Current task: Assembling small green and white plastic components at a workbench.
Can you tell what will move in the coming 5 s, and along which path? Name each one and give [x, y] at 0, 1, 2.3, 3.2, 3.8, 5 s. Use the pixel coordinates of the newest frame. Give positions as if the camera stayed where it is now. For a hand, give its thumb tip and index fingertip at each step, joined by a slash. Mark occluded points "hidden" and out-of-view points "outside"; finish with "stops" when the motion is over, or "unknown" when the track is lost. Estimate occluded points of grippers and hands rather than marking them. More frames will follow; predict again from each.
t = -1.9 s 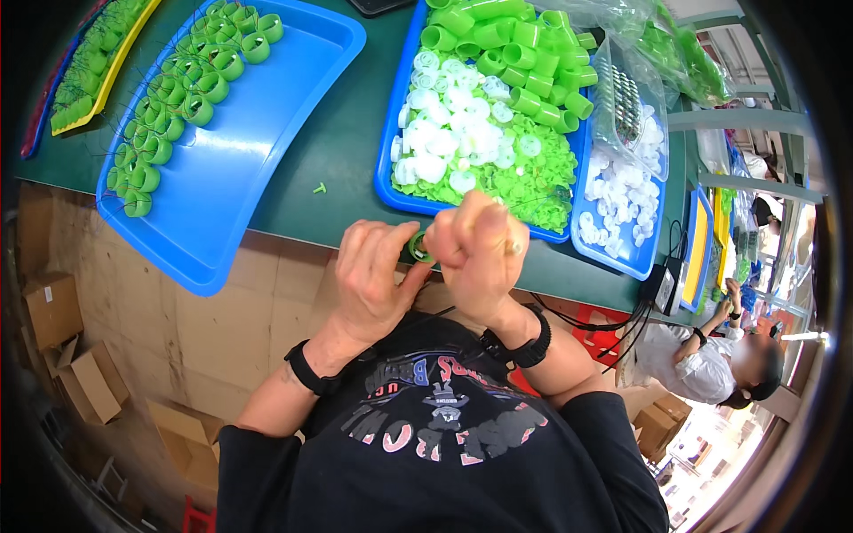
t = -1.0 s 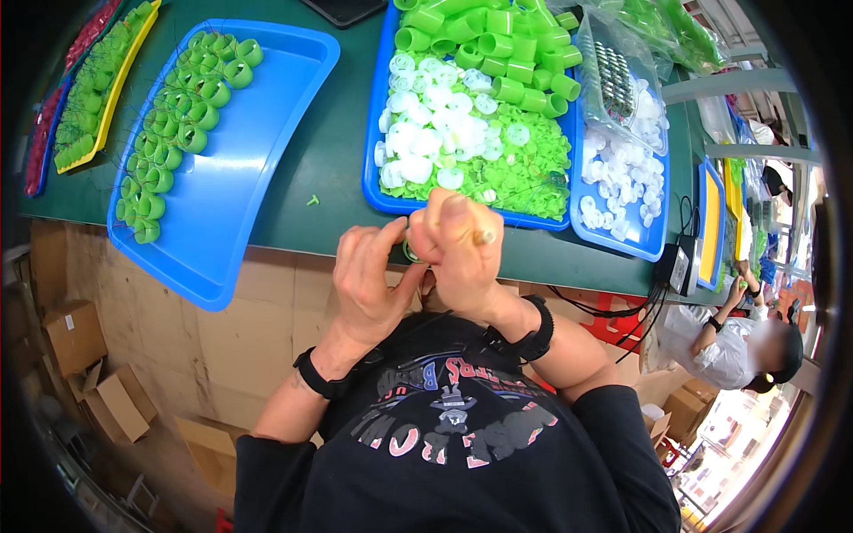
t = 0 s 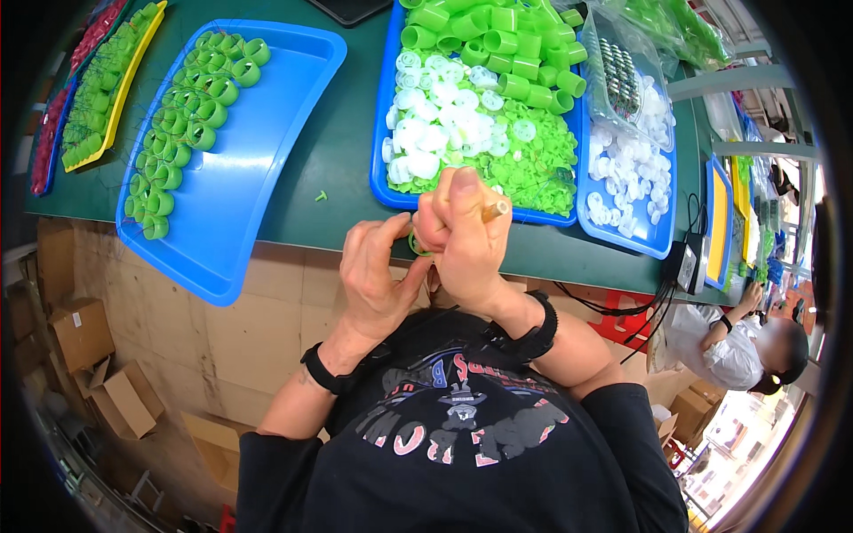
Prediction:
wooden stick: [485, 215] [450, 232] [513, 194] [537, 226] [513, 232] [463, 236]
green plastic cup housing: [418, 241] hidden [417, 237] [383, 216] [373, 220] [398, 233]
left hand: [422, 253]/[406, 216] [418, 254]/[400, 215] [419, 247]/[414, 237] [348, 206]/[383, 210] [332, 211]/[369, 211] [394, 251]/[390, 241]
right hand: [467, 167]/[451, 228] [412, 195]/[411, 228] [546, 125]/[523, 174] [596, 186]/[539, 195] [541, 187]/[493, 206] [412, 236]/[399, 219]

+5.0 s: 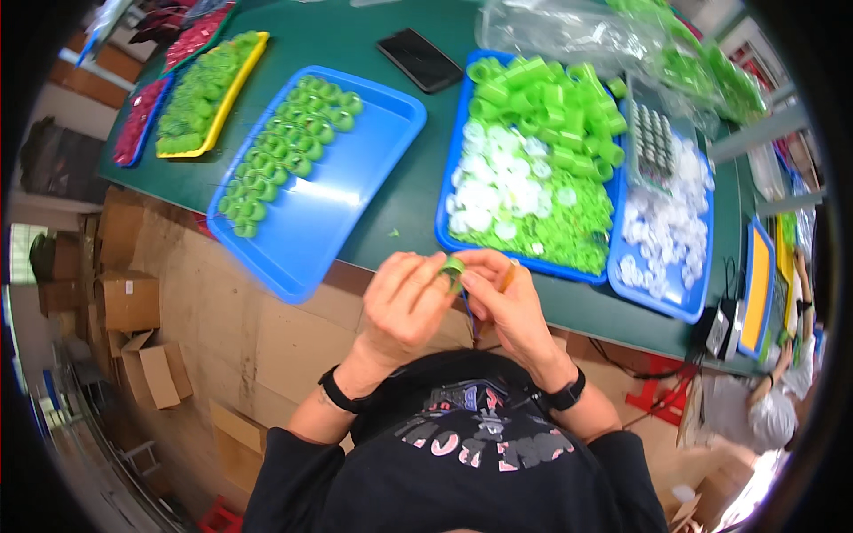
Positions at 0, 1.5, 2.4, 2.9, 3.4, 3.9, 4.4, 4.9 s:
wooden stick: [504, 282] [493, 298] [541, 322] [612, 250] [611, 252] [598, 253] [584, 267] [586, 285]
green plastic cup housing: [452, 273] [292, 184] stops
translucent white plastic disc: hidden hidden [482, 222] [479, 225] [502, 230] [535, 245] [526, 245] [515, 251]
small circuit board with wires: [598, 239] [598, 239] [598, 239] [598, 239] [600, 232] [552, 242] [545, 246] [540, 268]
left hand: [446, 287]/[444, 277] [290, 196]/[283, 175] [471, 236]/[478, 213] [475, 229]/[480, 218] [502, 233]/[507, 217] [543, 250]/[539, 238] [522, 252]/[529, 233] [515, 262]/[517, 234]
right hand: [462, 276]/[454, 262] [468, 269]/[452, 277] [514, 305]/[508, 299] [606, 244]/[610, 236] [600, 240]/[603, 230] [558, 244]/[558, 229] [543, 245]/[547, 237] [545, 266]/[547, 257]

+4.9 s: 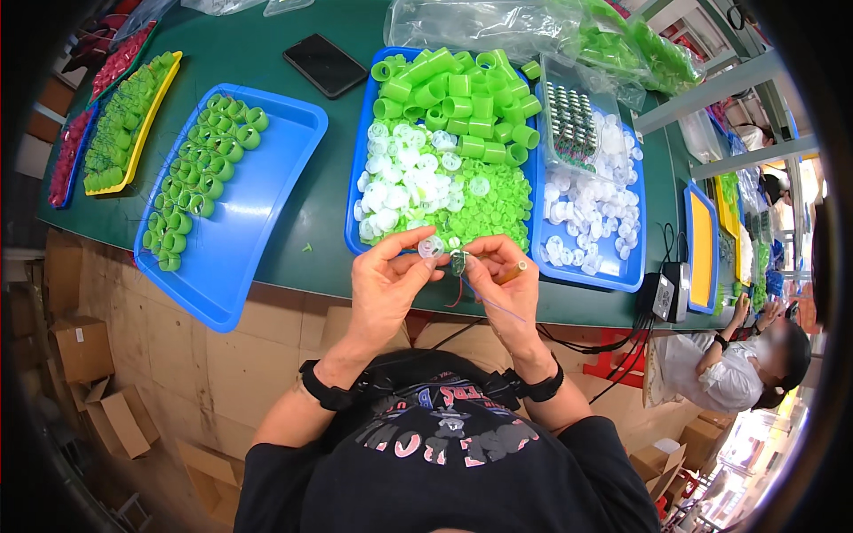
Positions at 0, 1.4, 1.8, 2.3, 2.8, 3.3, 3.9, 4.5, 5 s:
wooden stick: [510, 272] [476, 299] [461, 308] [485, 288] [505, 290] [538, 287] [542, 266] [521, 275] [504, 278]
green plastic cup housing: hidden hidden hidden hidden hidden hidden [482, 197] [508, 230] [491, 252]
translucent white plastic disc: [431, 248] [432, 263] [430, 266] [425, 258] [487, 245] [518, 241] [523, 217] [505, 228] hidden
small circuit board with wires: [457, 263] [436, 259] [431, 260] [429, 258] [503, 251] [542, 246] [549, 224] hidden hidden
left hand: [432, 259]/[431, 230] [429, 271]/[430, 244] [422, 273]/[429, 249] [422, 270]/[422, 247] [468, 257]/[484, 235] [453, 159]/[463, 140] [481, 219]/[482, 172] [508, 250]/[514, 199] [485, 265]/[493, 225]
right hand: [464, 258]/[465, 249] [453, 268]/[455, 260] [452, 269]/[450, 264] [443, 272]/[450, 253] [498, 252]/[490, 246] [535, 253]/[535, 243] [536, 230]/[533, 224] [518, 237]/[513, 229] [502, 249]/[490, 244]

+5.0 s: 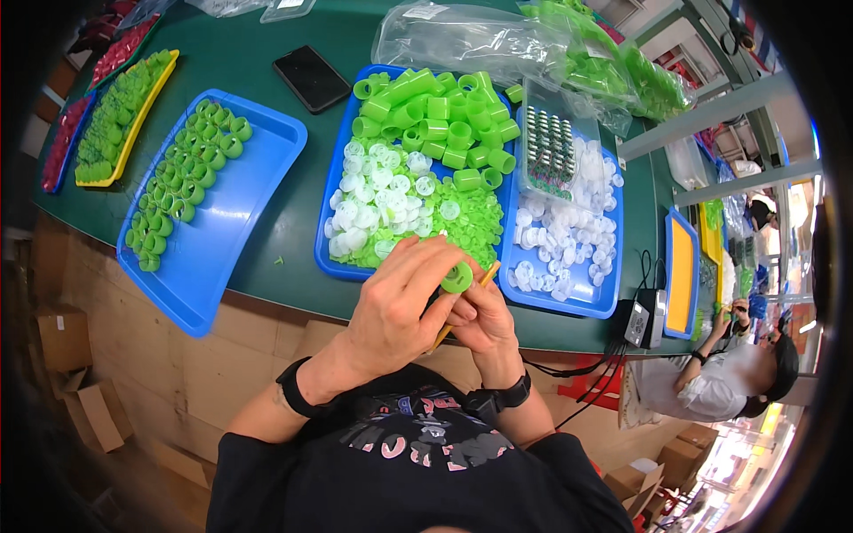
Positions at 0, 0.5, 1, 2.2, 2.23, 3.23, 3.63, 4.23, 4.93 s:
wooden stick: [469, 301] [474, 298] [463, 313] [427, 333] [417, 333] [438, 294] [405, 329] [465, 282] [447, 261]
green plastic cup housing: [456, 276] [461, 282] [453, 286] [404, 299] [399, 300] [396, 302] [395, 305] [393, 310] [386, 302]
left hand: [448, 288]/[456, 251] [451, 295]/[451, 260] [441, 297]/[441, 264] [394, 327]/[379, 285] [389, 328]/[376, 286] [395, 320]/[385, 294] [392, 320]/[384, 297] [394, 322]/[380, 297] [377, 315]/[388, 294]
right hand: [468, 273]/[457, 267] [470, 277]/[457, 267] [468, 279]/[450, 274] [421, 309]/[414, 274] [417, 313]/[399, 281] [440, 256]/[410, 288] [370, 296]/[379, 317] [514, 230]/[484, 269] [443, 256]/[436, 245]

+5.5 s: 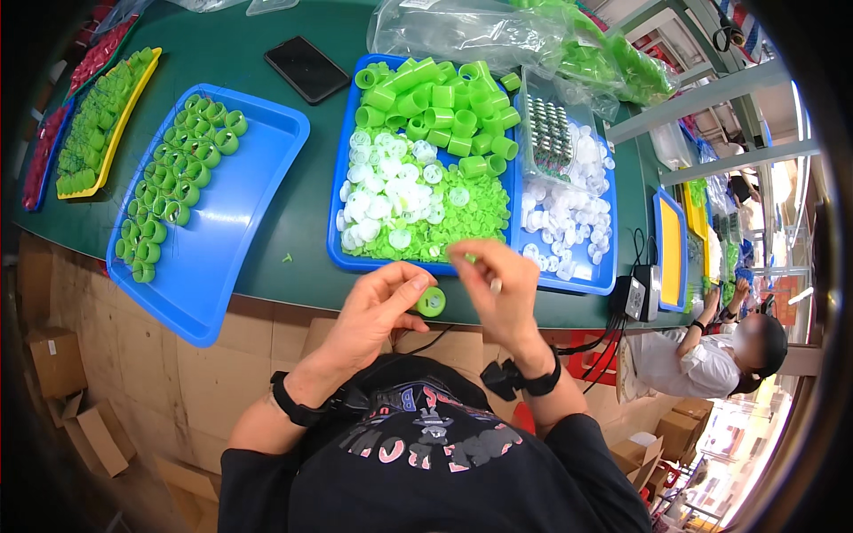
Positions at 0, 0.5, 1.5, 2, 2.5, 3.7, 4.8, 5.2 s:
wooden stick: [490, 281] [495, 287] [487, 286] [447, 317] [439, 322] [470, 284] [494, 279] [452, 270]
green plastic cup housing: [429, 301] [430, 295] [418, 287] [418, 284] [413, 287] [414, 296] [404, 299] [405, 299]
tiny green plastic switch piece: [450, 253] [434, 276] [447, 276] [431, 287] hidden hidden hidden hidden
left hand: [421, 280]/[429, 283] [426, 275]/[433, 281] [416, 295]/[422, 272] [424, 301]/[417, 266] [422, 303]/[414, 271] [419, 314]/[416, 281] [407, 316]/[401, 281] [403, 312]/[398, 278]
right hand: [462, 261]/[458, 249] [443, 284]/[438, 271] [451, 283]/[456, 273] [443, 291]/[442, 285] [438, 293]/[437, 285] [430, 299]/[432, 283] [534, 235]/[484, 229] [496, 228]/[446, 244]

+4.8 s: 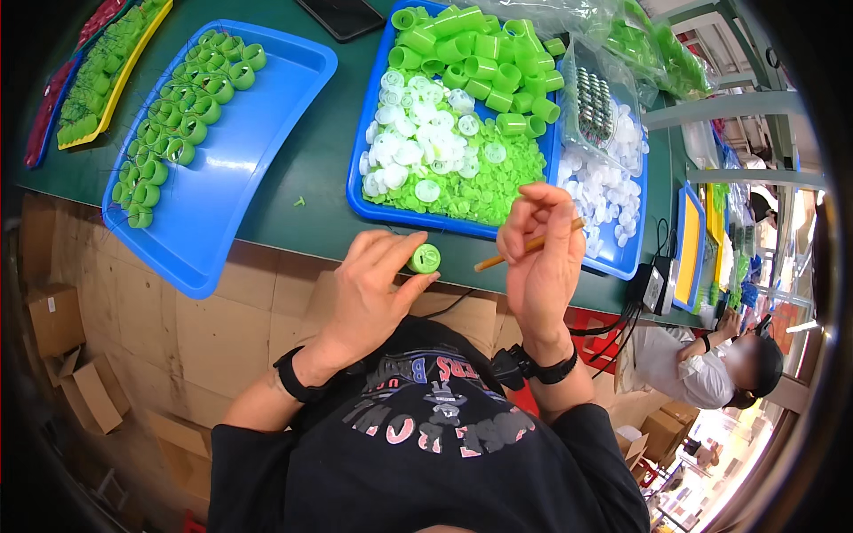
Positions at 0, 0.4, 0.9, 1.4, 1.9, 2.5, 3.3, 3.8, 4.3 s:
wooden stick: [529, 245] [485, 229] [500, 221] [427, 259] [488, 241] [490, 246] [519, 237] [644, 154] [586, 107]
green plastic cup housing: [424, 257] [424, 258] [411, 255] [399, 250] [304, 226] [174, 174] hidden hidden hidden
left hand: [425, 276]/[423, 237] [420, 272]/[419, 234] [416, 271]/[409, 239] [405, 266]/[399, 229] [318, 248]/[307, 194] [181, 190]/[165, 154] [386, 250]/[385, 204] [424, 233]/[421, 183] [415, 237]/[422, 195]
right hand: [577, 203]/[523, 189] [539, 190]/[481, 200] [514, 172]/[496, 201] [434, 253]/[424, 246] [436, 232]/[435, 221] [455, 236]/[455, 236] [508, 225]/[505, 212] [636, 152]/[638, 140] [585, 128]/[589, 108]

